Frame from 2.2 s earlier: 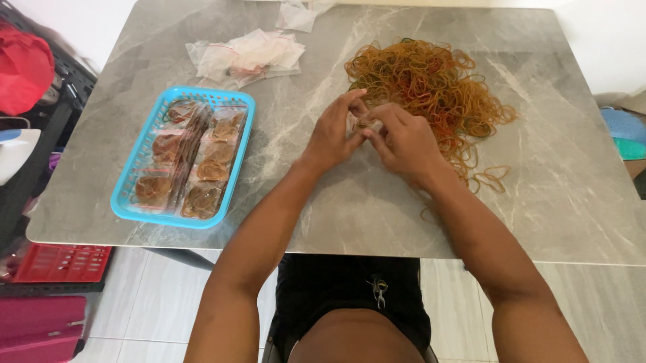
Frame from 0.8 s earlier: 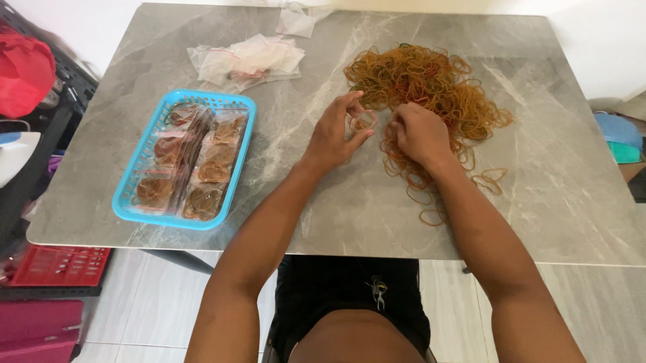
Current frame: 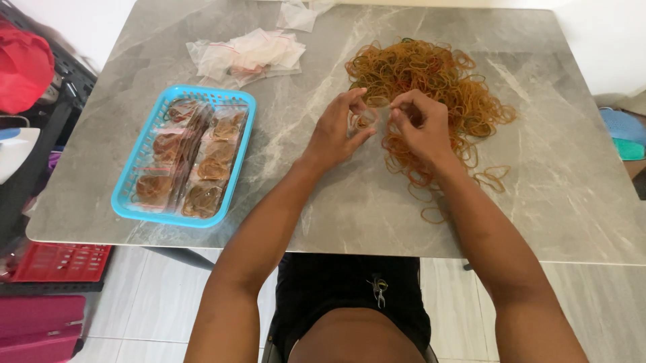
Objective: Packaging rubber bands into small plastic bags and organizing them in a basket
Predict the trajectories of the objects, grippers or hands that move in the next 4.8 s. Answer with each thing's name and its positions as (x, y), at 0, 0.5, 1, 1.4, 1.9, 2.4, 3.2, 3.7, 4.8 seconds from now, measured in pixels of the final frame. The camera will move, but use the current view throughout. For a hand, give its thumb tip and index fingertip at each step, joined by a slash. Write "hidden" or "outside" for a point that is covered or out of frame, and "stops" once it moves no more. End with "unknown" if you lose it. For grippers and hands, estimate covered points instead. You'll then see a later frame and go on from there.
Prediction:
right hand: (393, 110)/(392, 107) (389, 114)/(384, 107) (385, 111)/(383, 111) (381, 116)/(376, 116) (377, 120)/(372, 120) (364, 139)/(369, 131) (396, 113)/(400, 102) (404, 121)/(406, 117) (386, 107)/(384, 107)

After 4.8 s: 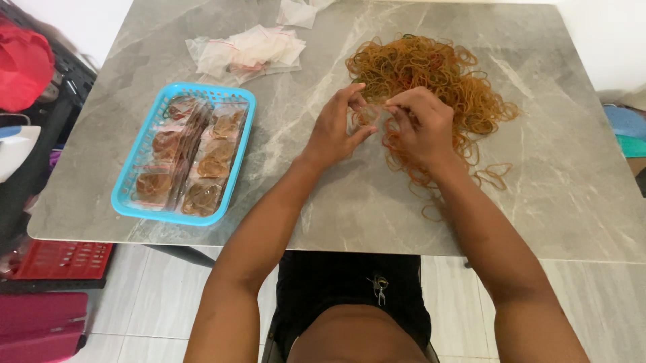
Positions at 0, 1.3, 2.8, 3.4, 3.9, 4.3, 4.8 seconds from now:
right hand: (387, 104)/(385, 104) (374, 116)/(376, 115) (358, 135)/(365, 117) (366, 131)/(374, 124) (365, 130)/(373, 123) (361, 134)/(368, 132) (361, 133)/(368, 130)

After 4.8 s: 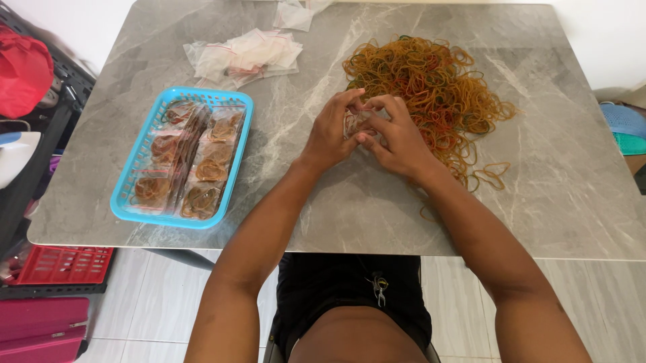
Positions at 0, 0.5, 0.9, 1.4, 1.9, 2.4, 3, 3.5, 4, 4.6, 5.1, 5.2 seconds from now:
small clear zip bag with rubber bands: (355, 122) (355, 117) (355, 111) (360, 118) (362, 117) (359, 116) (360, 120) (375, 127) (362, 134) stops
left hand: (371, 135)/(362, 89) (374, 127)/(361, 89) (369, 116)/(359, 91) (370, 125)/(364, 98) (373, 134)/(366, 108) (368, 131)/(364, 109) (371, 138)/(367, 102) (362, 115)/(364, 106) (359, 111)/(359, 111) (361, 111)/(355, 111) (363, 111)/(358, 110) (364, 115)/(361, 111)
right hand: (358, 135)/(365, 131) (361, 127)/(364, 122) (367, 128)/(367, 122) (378, 114)/(379, 112) (381, 112)/(382, 107) (375, 117)/(379, 110) (378, 114)/(381, 111) (384, 110)/(380, 110) (371, 127)/(366, 120) (369, 128)/(364, 119) (372, 125)/(366, 126) (374, 120)/(370, 124)

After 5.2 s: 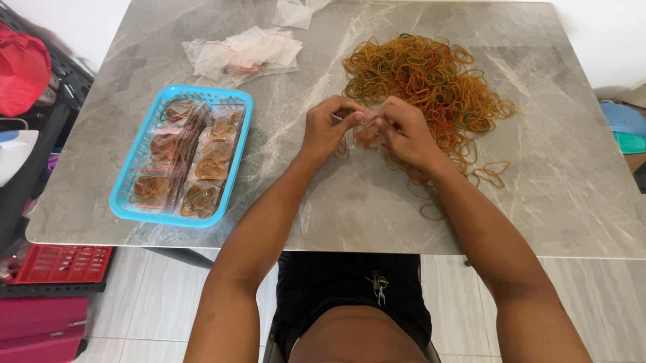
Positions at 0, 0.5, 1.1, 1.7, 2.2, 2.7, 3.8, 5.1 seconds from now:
small clear zip bag with rubber bands: (366, 131) (365, 129) (367, 126) (373, 120) (374, 120) (372, 120) (369, 127) (368, 126)
right hand: (375, 117)/(371, 122) (372, 123)/(368, 123) (374, 120)/(377, 118) (392, 104)/(393, 91) (392, 105)/(402, 88) (387, 107)/(398, 85) (379, 118)/(385, 86) (375, 119)/(379, 93)

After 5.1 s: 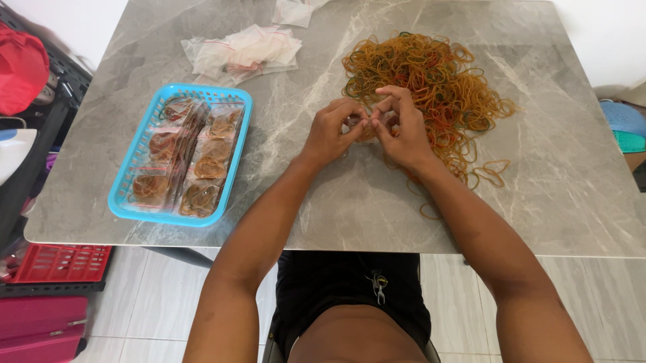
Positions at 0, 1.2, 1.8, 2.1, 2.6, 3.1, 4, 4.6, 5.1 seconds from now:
left hand: (367, 122)/(365, 117) (361, 111)/(358, 110) (359, 110)/(356, 107) (356, 106)/(353, 103) (354, 105)/(351, 102) (357, 107)/(353, 102) (367, 123)/(363, 109) (366, 116)/(365, 109) (365, 115)/(362, 115)
right hand: (374, 118)/(379, 91) (388, 105)/(401, 82) (385, 107)/(399, 84) (385, 107)/(400, 84) (383, 107)/(391, 87) (370, 115)/(363, 110) (367, 121)/(364, 123) (365, 124)/(364, 124) (363, 127)/(368, 126)

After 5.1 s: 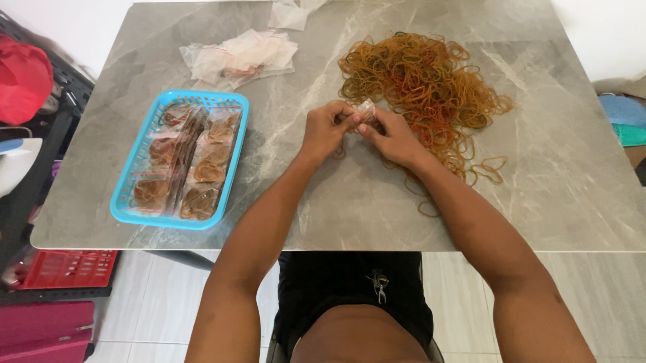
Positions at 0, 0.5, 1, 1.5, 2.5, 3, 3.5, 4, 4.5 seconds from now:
small clear zip bag with rubber bands: (365, 112) (362, 111) (364, 113) (365, 112) (356, 120) (352, 119) (348, 120) (361, 133) (361, 128)
left hand: (361, 114)/(357, 115) (361, 116)/(358, 112) (361, 118)/(359, 111) (358, 122)/(359, 112) (363, 132)/(360, 118) (364, 119)/(359, 113) (361, 119)/(357, 117) (362, 125)/(359, 119) (360, 132)/(357, 107)

